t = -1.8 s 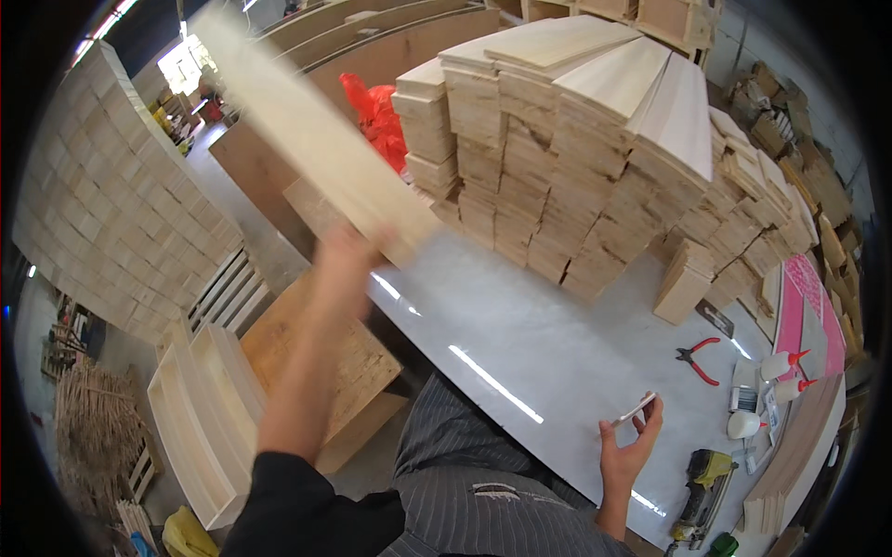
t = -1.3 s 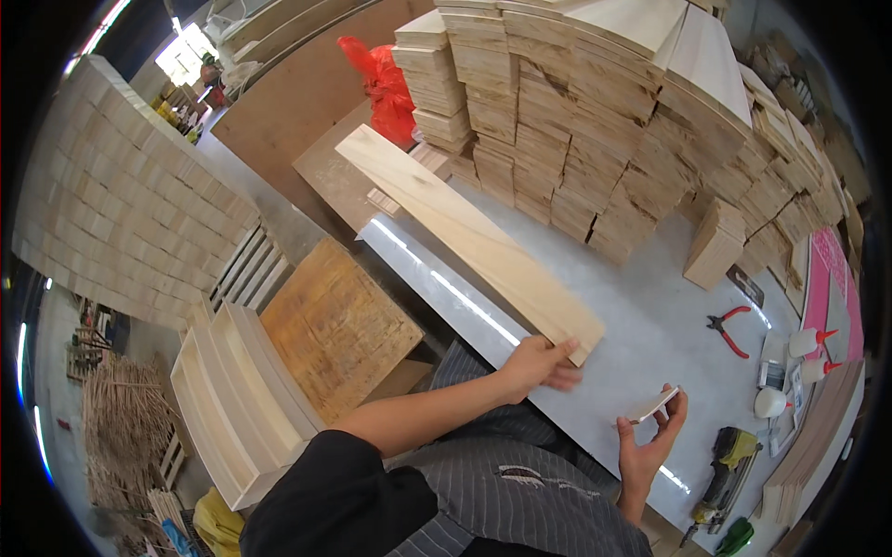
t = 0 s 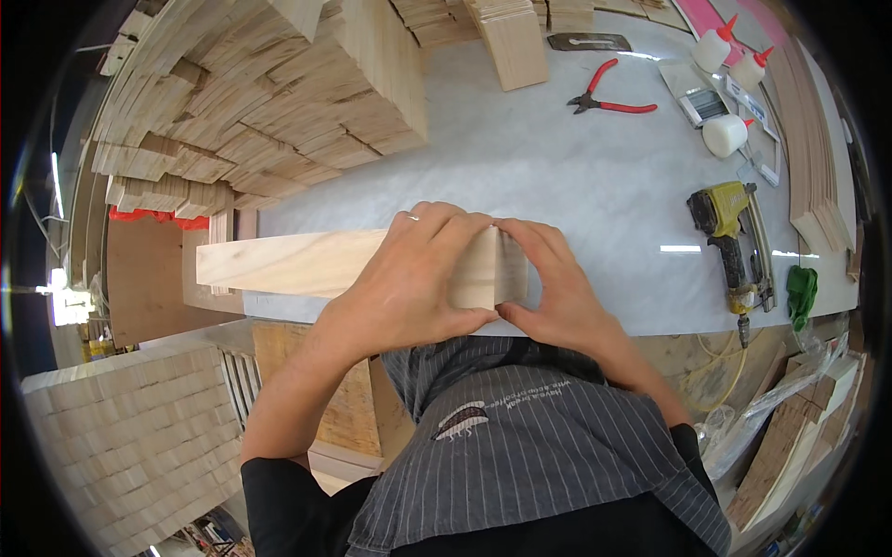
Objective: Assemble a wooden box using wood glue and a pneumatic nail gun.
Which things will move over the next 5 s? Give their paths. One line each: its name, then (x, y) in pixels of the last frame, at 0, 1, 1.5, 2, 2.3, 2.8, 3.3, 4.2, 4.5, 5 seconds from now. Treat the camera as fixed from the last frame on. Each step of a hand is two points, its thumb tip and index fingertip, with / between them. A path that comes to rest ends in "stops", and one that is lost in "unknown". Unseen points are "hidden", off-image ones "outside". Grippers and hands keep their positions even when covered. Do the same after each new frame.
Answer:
long wooden plank: (334, 263) (348, 260) (346, 258) (339, 261) (341, 262) (343, 255) (344, 248) (343, 246) (343, 245) (335, 251)
yellow-green pneumatic nail gun: (730, 240) (730, 240) (730, 240) (730, 240) (736, 230) (724, 224) (611, 215) (612, 297) (601, 301) (708, 220)
left hand: (481, 312)/(494, 222) (472, 311)/(486, 226) (471, 311)/(485, 225) (480, 310)/(492, 225) (490, 303)/(502, 224) (501, 300)/(506, 234) (510, 301)/(508, 235) (510, 298)/(507, 237) (510, 300)/(507, 240) (423, 284)/(394, 190)
right hand: (501, 306)/(501, 224) (492, 306)/(493, 225) (489, 306)/(492, 225) (515, 307)/(522, 223) (720, 244)/(753, 212) (709, 253)/(729, 227) (630, 276)/(639, 207) (643, 360)/(651, 290) (633, 360)/(639, 301) (697, 261)/(719, 215)

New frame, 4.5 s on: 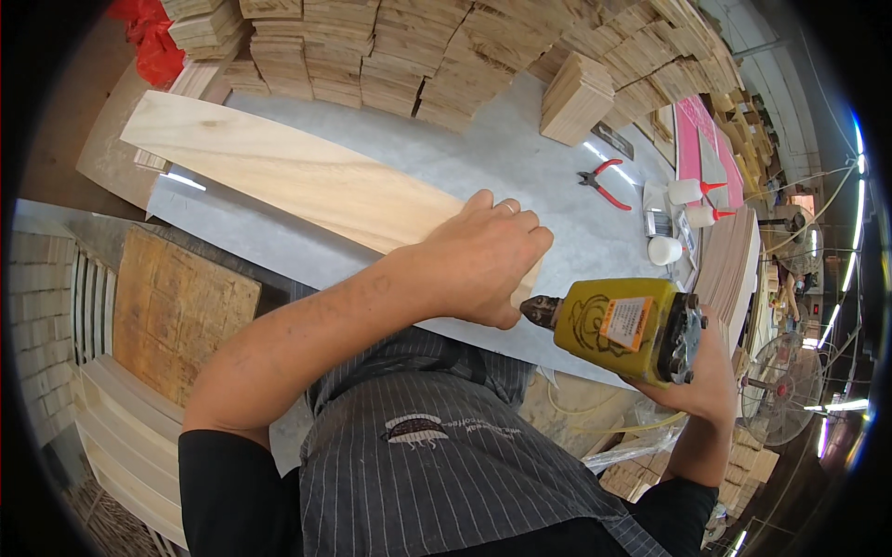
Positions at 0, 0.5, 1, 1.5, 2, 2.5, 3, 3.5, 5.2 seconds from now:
long wooden plank: (315, 181) (323, 184) hidden (425, 231) (399, 219) (409, 221) (510, 251) stops
small wooden end piece: (580, 113) (580, 113) (580, 113) (574, 111) (628, 157) (607, 303) (587, 314) (581, 318) (591, 320)
yellow-green pneumatic nail gun: (627, 331) (660, 303) (649, 304) (648, 314) stops
left hand: (502, 310)/(519, 257) (434, 265)/(441, 159) unknown
right hand: (628, 376)/(638, 339) (637, 326)/(656, 301) (626, 307)/(657, 287) (548, 106)/(589, 113) (597, 161)/(649, 152) (573, 327)/(622, 285) (565, 340)/(598, 283) (560, 342)/(588, 283) (621, 315)/(656, 305)

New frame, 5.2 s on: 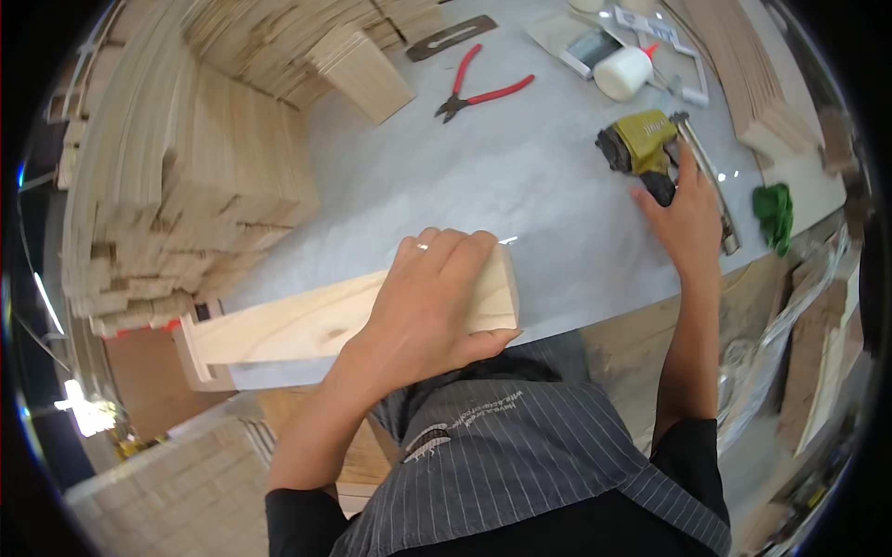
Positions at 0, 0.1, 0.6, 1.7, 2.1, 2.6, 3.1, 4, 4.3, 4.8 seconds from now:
long wooden plank: (339, 317) (329, 319) (332, 317) (334, 315) (333, 314) (334, 312) (333, 310) (336, 349) (337, 302) (343, 289)
small wooden end piece: (511, 285) hidden hidden hidden hidden hidden hidden hidden hidden (499, 250)
yellow-green pneumatic nail gun: (659, 167) (659, 162) (634, 233) (596, 237) (583, 235) (641, 299) (629, 323) (686, 175) (701, 186) (709, 176)
left hand: (498, 328)/(495, 244) (508, 321)/(499, 244) (522, 317)/(510, 240) (531, 319)/(512, 242) (530, 316)/(514, 241) (532, 314)/(514, 246) (532, 315)/(514, 246) (343, 353)/(318, 330) (327, 320)/(313, 299) (453, 165)/(428, 135)
right hand: (642, 194)/(677, 146) (641, 179)/(671, 138) (658, 282)/(669, 202) (650, 278)/(666, 208) (642, 283)/(650, 212) (692, 350)/(704, 242) (690, 372)/(691, 257) (699, 203)/(699, 138) (698, 206)/(698, 151) (694, 207)/(694, 190)

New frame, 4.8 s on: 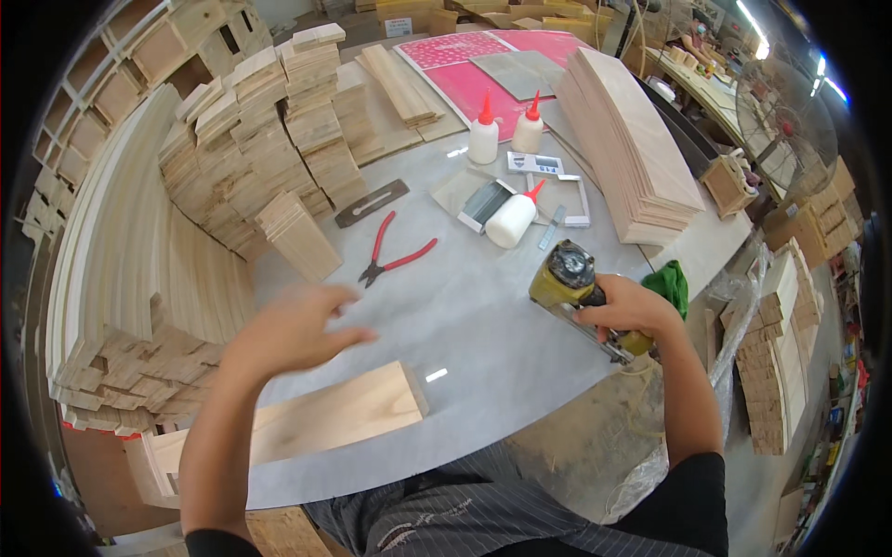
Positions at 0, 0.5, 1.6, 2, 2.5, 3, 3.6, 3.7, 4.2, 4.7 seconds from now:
yellow-green pneumatic nail gun: (583, 292) (572, 304) (571, 288) (621, 297) (648, 338) (618, 346) (611, 349) (611, 348) (619, 334) (614, 341)
white and blue nail box: (474, 199) (482, 205) (524, 188) (445, 204) stops
strip of metal nails: hidden hidden hidden (436, 205) (571, 322) (548, 319) (545, 320) (545, 317) (555, 315) hidden
left hand: (373, 330)/(354, 302) (474, 205)/(464, 201) (493, 202)/(491, 197) (409, 262)/(417, 244) (539, 347)/(539, 346) (538, 352)/(525, 338) (561, 378)/(537, 324) (566, 375)/(536, 313) (503, 513)/(483, 442) (551, 492)/(520, 406)
right hand: (577, 319)/(579, 303) (574, 328)/(576, 310) (567, 321)/(566, 308) (611, 316)/(610, 310) (660, 330)/(634, 303) (628, 338)/(605, 320) (617, 342)/(593, 323) (614, 343)/(590, 323) (641, 311)/(609, 307) (629, 338)/(594, 323)

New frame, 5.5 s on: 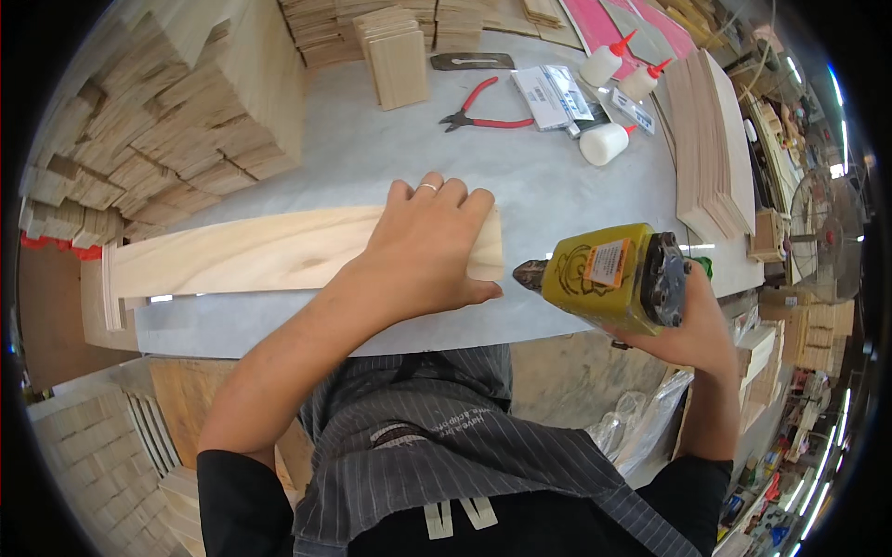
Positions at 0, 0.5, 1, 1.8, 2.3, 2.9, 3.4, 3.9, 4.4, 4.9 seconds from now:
long wooden plank: (295, 251) (289, 247) (285, 243) (288, 247) (296, 250) (290, 250) (288, 252) (313, 289) (356, 287) (335, 298)
small wooden end piece: hidden hidden hidden hidden hidden hidden hidden (139, 247) (161, 308) (162, 343)
small wooden end piece: hidden (515, 239) (524, 240) (536, 238) hidden hidden hidden (499, 244) (550, 225) (488, 256)
yellow-green pneumatic nail gun: (610, 281) (615, 278) (606, 279) (618, 278) (603, 262) (586, 261) (569, 263) (638, 225) (609, 238) (609, 238)
white glue bottle with red nozzle: (605, 143) (605, 143) (605, 143) (605, 143) (605, 143) (605, 143) (605, 143) (605, 143) (605, 142) (668, 154)
left hand: (485, 289)/(480, 213) (462, 285)/(473, 203) (457, 285)/(469, 204) (462, 280)/(475, 206) (482, 275)/(481, 220) (487, 274)/(484, 224) (483, 286)/(485, 211) (297, 299)/(279, 277) (373, 311)/(374, 282) (356, 326)/(332, 283)
right hand: (612, 330)/(623, 279) (591, 332)/(593, 282) (585, 335)/(589, 282) (599, 343)/(603, 290) (626, 336)/(634, 278) (630, 326)/(638, 262) (628, 323)/(630, 275) (627, 254)/(646, 223) (597, 139)/(631, 141) (700, 176)/(682, 153)

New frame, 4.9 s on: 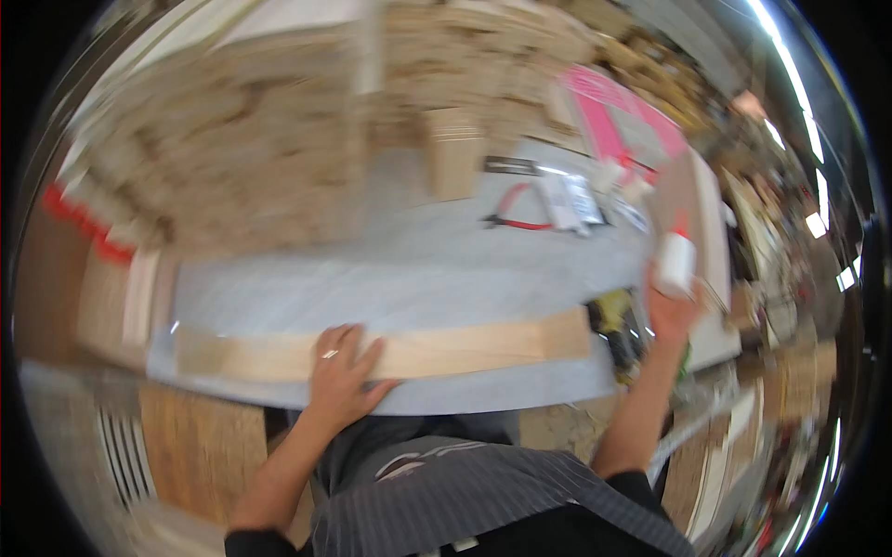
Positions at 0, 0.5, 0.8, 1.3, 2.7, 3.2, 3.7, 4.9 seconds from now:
long wooden plank: (383, 354) (375, 335) stops
small wooden end piece: (566, 336) (590, 361) (588, 361) (570, 348) stops
white glue bottle with red nozzle: (676, 263) (330, 303) (274, 275) (273, 266) (270, 306) (259, 350) (685, 273) (662, 335)
left hand: (399, 382)/(387, 340) (438, 367)/(415, 320) (442, 365)/(421, 318) (444, 367)/(422, 319) (446, 365)/(422, 320) (448, 367)/(424, 323) (385, 366)/(366, 317) (435, 370)/(420, 324)
right hand: (698, 279)/(686, 260) (369, 316)/(378, 238) (284, 270)/(300, 215) (293, 274)/(302, 209) (328, 317)/(288, 294) (317, 359)/(283, 321) (719, 285)/(698, 245) (655, 358)/(673, 320)

